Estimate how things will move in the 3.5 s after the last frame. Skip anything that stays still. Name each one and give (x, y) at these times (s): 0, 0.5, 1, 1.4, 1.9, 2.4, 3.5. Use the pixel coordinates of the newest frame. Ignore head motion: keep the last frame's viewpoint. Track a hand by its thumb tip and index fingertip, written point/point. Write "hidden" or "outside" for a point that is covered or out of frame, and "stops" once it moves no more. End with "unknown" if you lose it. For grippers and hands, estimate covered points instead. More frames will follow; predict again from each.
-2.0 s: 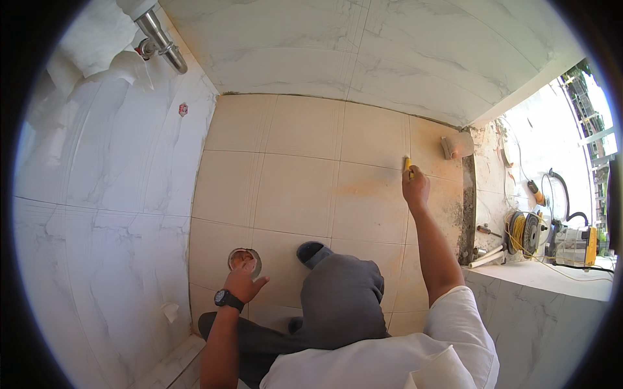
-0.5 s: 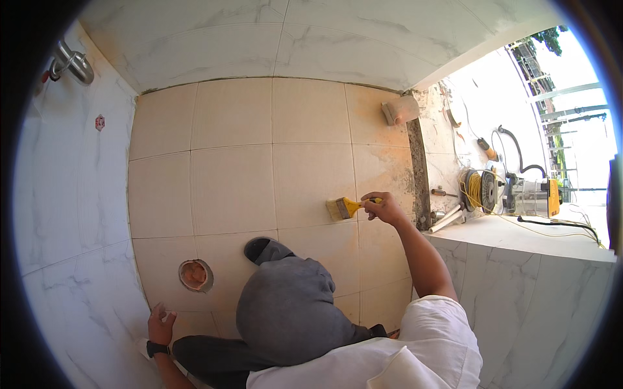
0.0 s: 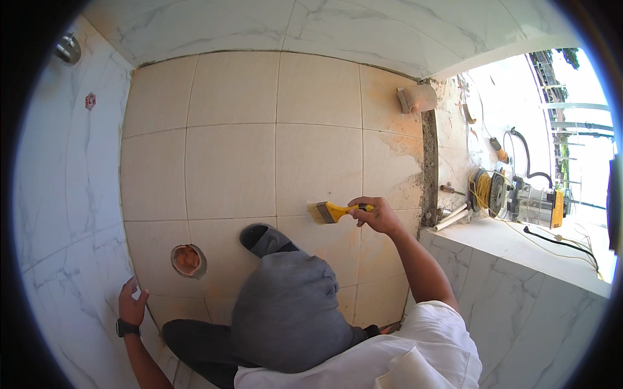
yellow paintbrush: (333, 211) (349, 219) (374, 213) (381, 214) (383, 231) (367, 161) (172, 330)
left hand: (144, 293)/(134, 277) (149, 294)/(139, 281) (152, 298)/(140, 285) (159, 294)/(147, 279) (166, 294)/(154, 279) (139, 307)/(128, 298) unknown
right hand: (359, 208)/(357, 203) (375, 214)/(374, 210) (399, 213)/(398, 210) (397, 222)/(397, 219) (403, 233)/(403, 230) (381, 153)/(382, 151) (172, 330)/(171, 322)

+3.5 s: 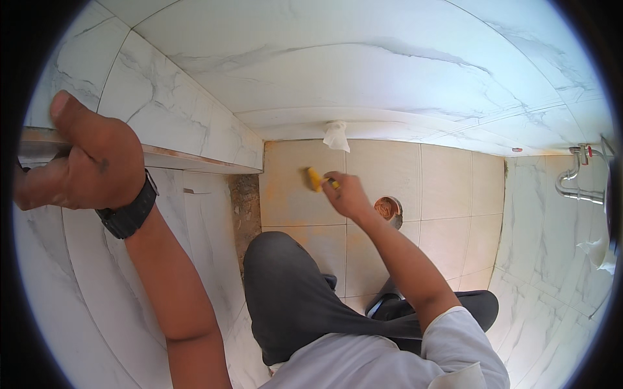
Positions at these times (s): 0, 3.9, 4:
yellow paintbrush: (317, 180) (413, 168) (412, 164)
right hand: (324, 184)/(328, 180) (416, 162)/(411, 158) (421, 157)/(415, 152)

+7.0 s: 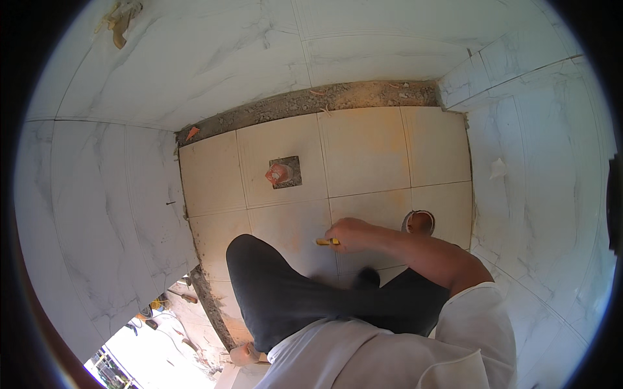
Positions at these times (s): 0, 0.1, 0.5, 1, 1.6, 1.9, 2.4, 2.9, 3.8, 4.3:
yellow paintbrush: (326, 242) (337, 260) (318, 99) (319, 126) (364, 206) (340, 166) (353, 184) (407, 215) (418, 103) (400, 222)
left hand: (330, 108)/(305, 65) (333, 98)/(309, 55) (337, 72)/(314, 30) (344, 37)/outside (296, 165)/(288, 156) (291, 164)/(291, 155) (291, 161)/(293, 151) (297, 152)/(281, 149) (296, 157)/(280, 155) (297, 156)/(282, 155)
right hand: (334, 248)/(335, 242) (340, 263)/(342, 258) (322, 110)/(324, 104) (319, 138)/(322, 130) (370, 207)/(368, 200) (350, 176)/(347, 167) (361, 194)/(361, 183) (411, 211)/(410, 210) (428, 103)/(428, 102) (408, 214)/(407, 211)

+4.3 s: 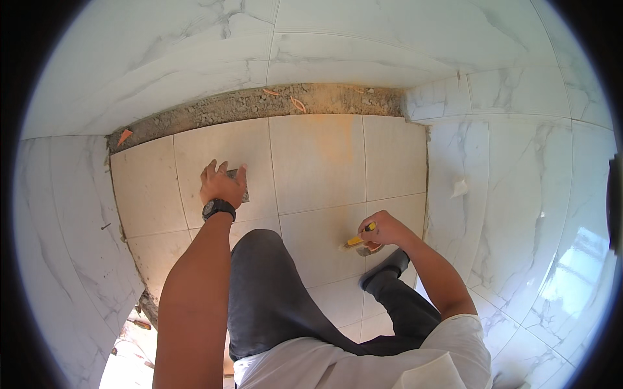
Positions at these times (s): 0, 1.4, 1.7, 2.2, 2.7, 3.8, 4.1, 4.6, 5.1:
yellow paintbrush: (356, 239) (342, 233) (334, 215) (273, 270) (239, 247) (196, 256) (146, 213) (139, 200) (130, 231)
left hand: (243, 169)/(225, 165) (244, 165)/(226, 162) (244, 163)/(226, 161) (249, 157)/(229, 149) (154, 280)/(153, 263) (207, 369)/(207, 365) (120, 360)/(115, 351) (163, 299)/(157, 289) (173, 308)/(169, 302)
right hand: (365, 231)/(363, 227) (348, 228)/(347, 225) (344, 211)/(342, 205) (276, 268)/(278, 260) (245, 251)/(246, 243) (199, 261)/(202, 245) (149, 215)/(150, 205) (140, 203)/(142, 193) (126, 236)/(129, 227)

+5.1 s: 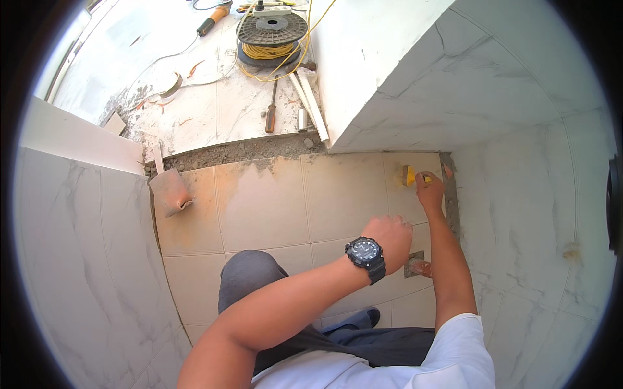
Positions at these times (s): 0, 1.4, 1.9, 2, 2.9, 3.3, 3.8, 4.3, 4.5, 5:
yellow paintbrush: (412, 176) (438, 168) (455, 167) (432, 162) (424, 183) (447, 199) (441, 214) (427, 241) (440, 234) (462, 256)
left hand: (406, 245)/(398, 233) (377, 268)/(361, 246) (362, 266)/(344, 243) (370, 265)/(355, 241) (392, 257)/(375, 226) (386, 255)/(374, 216) (385, 267)/(389, 233) (388, 245)/(389, 216) (387, 243)/(388, 214) (375, 241)/(378, 213)
right hand: (411, 171)/(413, 174) (441, 169)/(441, 170) (456, 167)/(455, 170) (448, 166)/(445, 168) (433, 182)/(429, 184) (451, 199)/(450, 201) (449, 221)/(447, 221) (440, 240)/(439, 240) (449, 238)/(449, 237) (456, 263)/(458, 260)

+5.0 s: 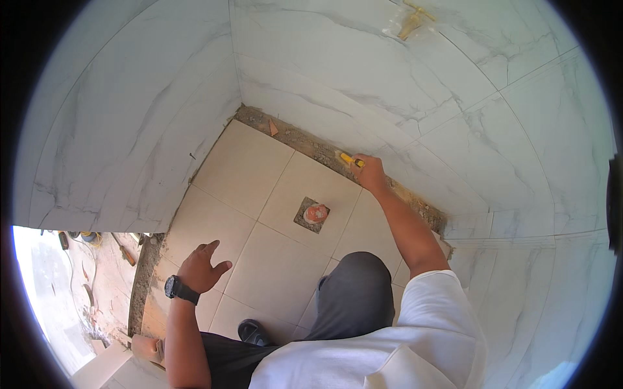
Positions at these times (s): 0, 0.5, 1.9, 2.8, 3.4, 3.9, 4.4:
yellow paintbrush: (348, 159) (363, 191) (166, 228) (226, 188) (162, 288) (157, 294) (165, 296)
short orange pipe piece: (147, 348) (147, 348) (152, 346) (101, 323) (103, 329) stops
narrow beige tile strip: (123, 337) (123, 337) (123, 337) (123, 337) (126, 343) (130, 347) (108, 347)
left hand: (228, 265)/(214, 242) (230, 264)/(217, 242) (162, 335)/(168, 358) (106, 327)/(97, 324) (153, 340)/(151, 343) (157, 342)/(162, 344) (128, 339)/(129, 339)
right hand: (349, 171)/(351, 165) (370, 190)/(371, 186) (171, 224)/(167, 209) (235, 184)/(231, 171) (166, 286)/(163, 279) (161, 291)/(158, 286) (170, 294)/(166, 289)

